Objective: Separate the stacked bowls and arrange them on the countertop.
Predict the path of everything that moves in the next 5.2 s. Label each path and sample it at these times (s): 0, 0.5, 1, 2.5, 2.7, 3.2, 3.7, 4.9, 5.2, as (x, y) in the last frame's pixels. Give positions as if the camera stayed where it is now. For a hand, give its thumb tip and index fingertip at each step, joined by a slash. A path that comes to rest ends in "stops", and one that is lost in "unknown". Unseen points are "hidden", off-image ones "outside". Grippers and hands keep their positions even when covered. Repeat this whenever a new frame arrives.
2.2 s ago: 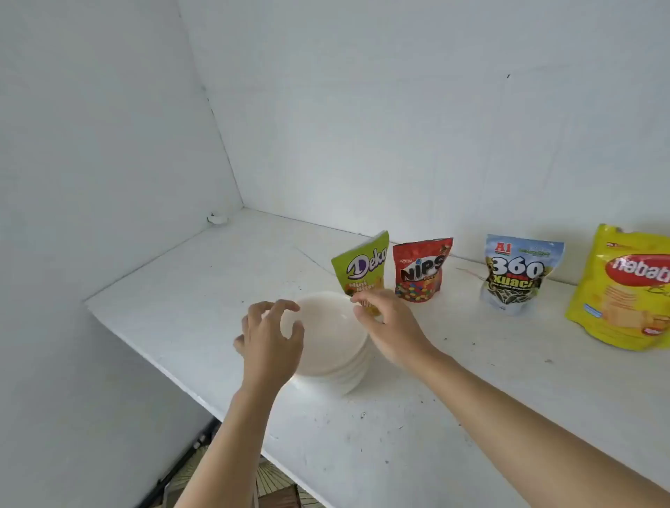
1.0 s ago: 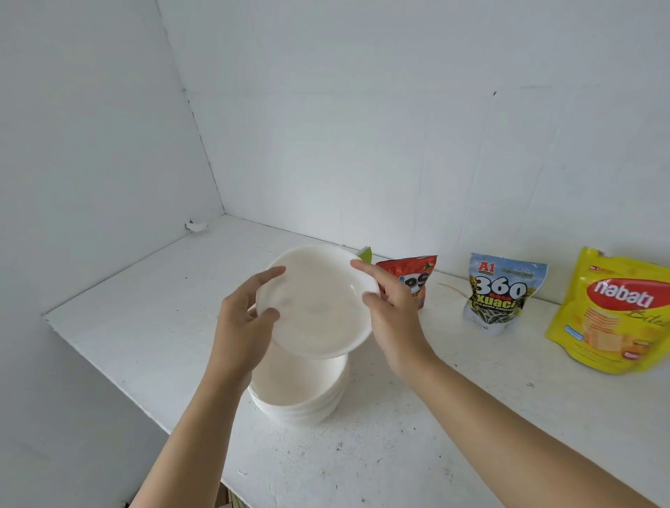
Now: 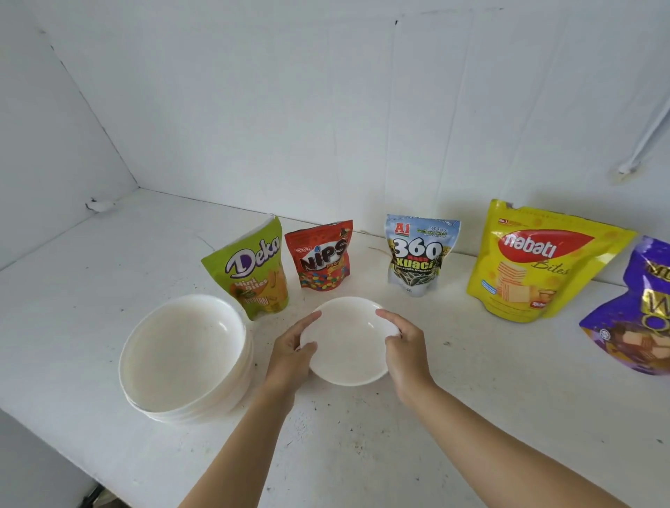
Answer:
shallow white bowl: (184, 354) (184, 354) (184, 354) (273, 271) (364, 282) (476, 345) (451, 361) stops
left hand: (313, 343)/(321, 310) (319, 310)/(313, 292) (156, 322)/(162, 305) (220, 264)/(232, 222) (309, 268)/(319, 234) (426, 326)/(443, 300) (415, 338)/(424, 316) (162, 321)/(169, 305) (153, 365)/(155, 345)
right hand: (395, 346)/(376, 311) (372, 319)/(367, 297) (231, 311)/(228, 288) (340, 271)/(306, 210) (421, 292)/(403, 231) (528, 360)/(513, 308) (502, 379)/(480, 335) (249, 310)/(239, 307) (217, 331)/(214, 314)

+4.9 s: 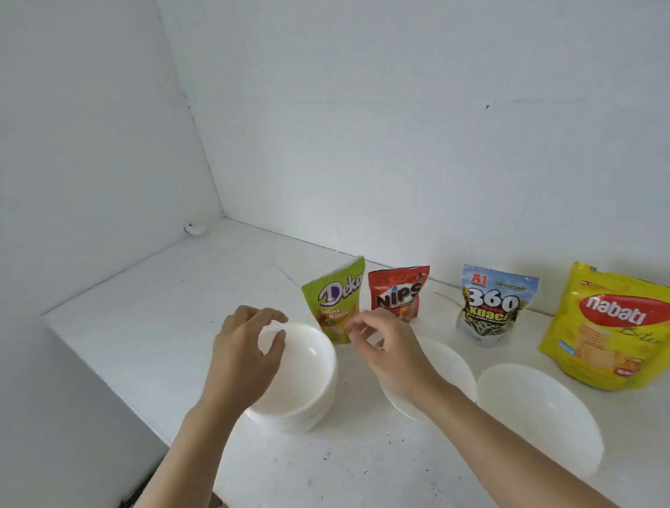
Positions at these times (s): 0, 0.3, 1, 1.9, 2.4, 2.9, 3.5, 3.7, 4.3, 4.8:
shallow white bowl: (290, 369) (290, 369) (284, 367) (370, 317) (588, 374) outside outside outside stops
left hand: (279, 334)/(287, 321) (257, 373)/(258, 355) (246, 380)/(257, 347) (325, 318)/(343, 287) (514, 358)/(549, 330) (636, 421)/(652, 399) (628, 448)/(632, 428) (642, 436)/(645, 421) (457, 333)/(459, 327) (258, 370)/(262, 358)
right hand: (353, 335)/(345, 332) (314, 350)/(311, 335) (324, 362)/(312, 341) (419, 325)/(404, 289) (647, 390)/(629, 342) outside outside outside (567, 361)/(569, 354) (366, 354)/(360, 351)

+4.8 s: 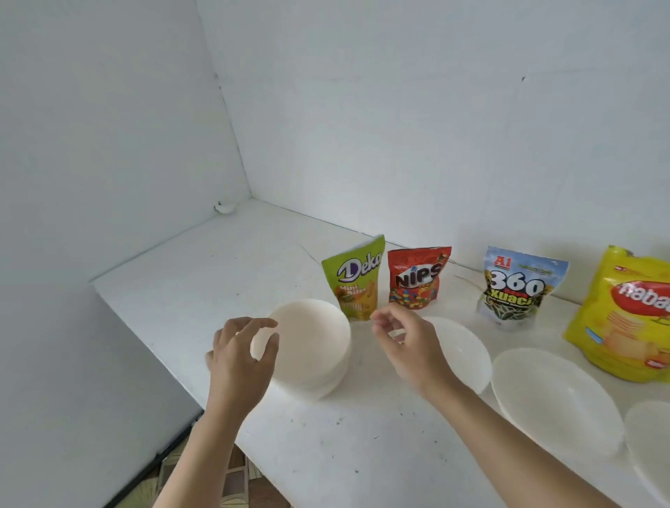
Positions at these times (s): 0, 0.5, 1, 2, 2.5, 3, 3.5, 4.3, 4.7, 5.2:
deep white bowl: (305, 342) (305, 342) (303, 339) (351, 326) (407, 417) (405, 462) (393, 439) stops
left hand: (275, 336)/(278, 325) (272, 346)/(275, 328) (254, 338)/(276, 315) (295, 309)/(320, 287) (349, 382)/(374, 366) (349, 428)/(378, 412) (363, 382)/(375, 372) (273, 344)/(273, 329) (255, 355)/(274, 332) (251, 349)/(270, 325)
right hand: (377, 327)/(371, 323) (329, 324)/(327, 316) (348, 333)/(329, 316) (410, 324)/(381, 289) (477, 425)/(447, 390) (470, 480)/(445, 438) (448, 407)/(438, 391) (327, 328)/(328, 318) (343, 343)/(332, 323) (345, 334)/(333, 318)

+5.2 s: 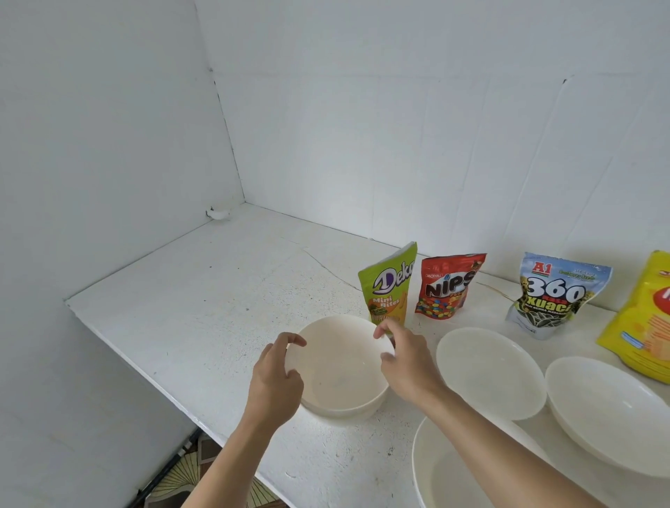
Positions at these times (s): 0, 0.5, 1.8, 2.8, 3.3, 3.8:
deep white bowl: (339, 364) (379, 338) outside outside stops
deep white bowl: hidden (348, 385) (348, 385) (348, 385) (348, 385) (350, 361)
left hand: (284, 375)/(305, 346) (310, 340)/(335, 309) outside/(612, 477) (355, 357)/(367, 346) (311, 369)/(315, 357) (296, 358)/(322, 337)
right hand: (390, 352)/(377, 335) (429, 331)/(416, 313) outside (471, 357)/(469, 359) (370, 358)/(365, 343) (401, 346)/(376, 327)

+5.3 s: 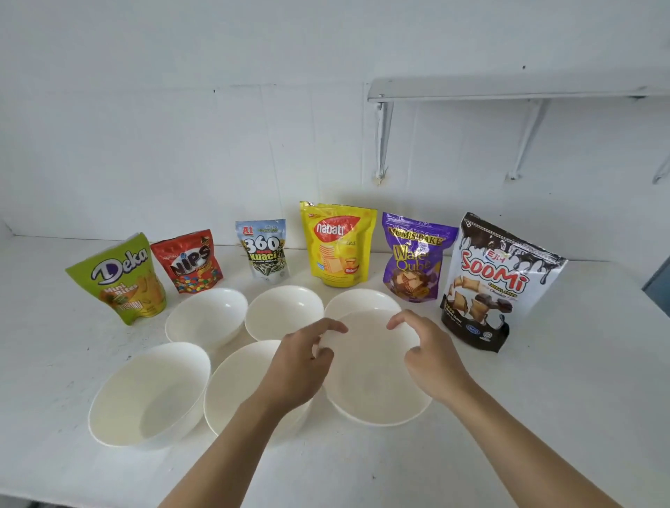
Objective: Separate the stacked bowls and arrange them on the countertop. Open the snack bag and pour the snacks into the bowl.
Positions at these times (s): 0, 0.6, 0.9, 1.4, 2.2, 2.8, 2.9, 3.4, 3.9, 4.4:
deep white bowl: (377, 367) (369, 395) (373, 394) (373, 394) (373, 394) (373, 394) (373, 394) (373, 394) hidden hidden
brown and white SooMi snack bag: (495, 283) (495, 283) (495, 283) (495, 283) (503, 293) (439, 256) (422, 243) (230, 246) (10, 263) (9, 321)
left hand: (323, 353)/(350, 333) (328, 372)/(346, 347) (358, 334)/(365, 326) (445, 271)/(447, 268) (484, 279)/(478, 270) (424, 246)/(418, 239) (402, 233)/(397, 227) (200, 241)/(195, 237) outside outside
right hand: (421, 355)/(387, 329) (405, 374)/(386, 359) (401, 333)/(396, 324) (493, 298)/(512, 285) (519, 325)/(518, 301) (458, 254)/(469, 252) (441, 241)/(451, 237) (254, 243)/(263, 237) (51, 255)/(57, 247) (51, 316)/(53, 308)

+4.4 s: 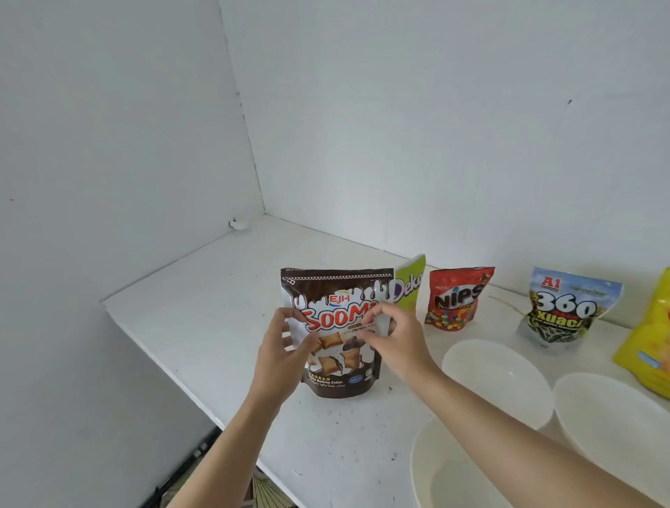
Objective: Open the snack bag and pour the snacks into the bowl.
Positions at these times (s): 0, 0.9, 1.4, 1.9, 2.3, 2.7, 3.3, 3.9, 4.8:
brown and white SooMi snack bag: (338, 332) (336, 339) (331, 340) stops
left hand: (315, 328)/(306, 318) (290, 283)/(290, 279) (292, 293)/(284, 286) (288, 298)/(282, 290) (288, 300)/(281, 288) (288, 302)/(280, 293) (285, 299)/(284, 292) (278, 295)/(278, 296) (281, 297)/(282, 299)
right hand: (359, 333)/(365, 326) (358, 285)/(367, 267) (310, 294)/(300, 282) (304, 299)/(297, 289) (294, 302)/(283, 288) (294, 301)/(285, 291) (299, 297)/(287, 293) (301, 298)/(306, 289) (358, 292)/(364, 290)

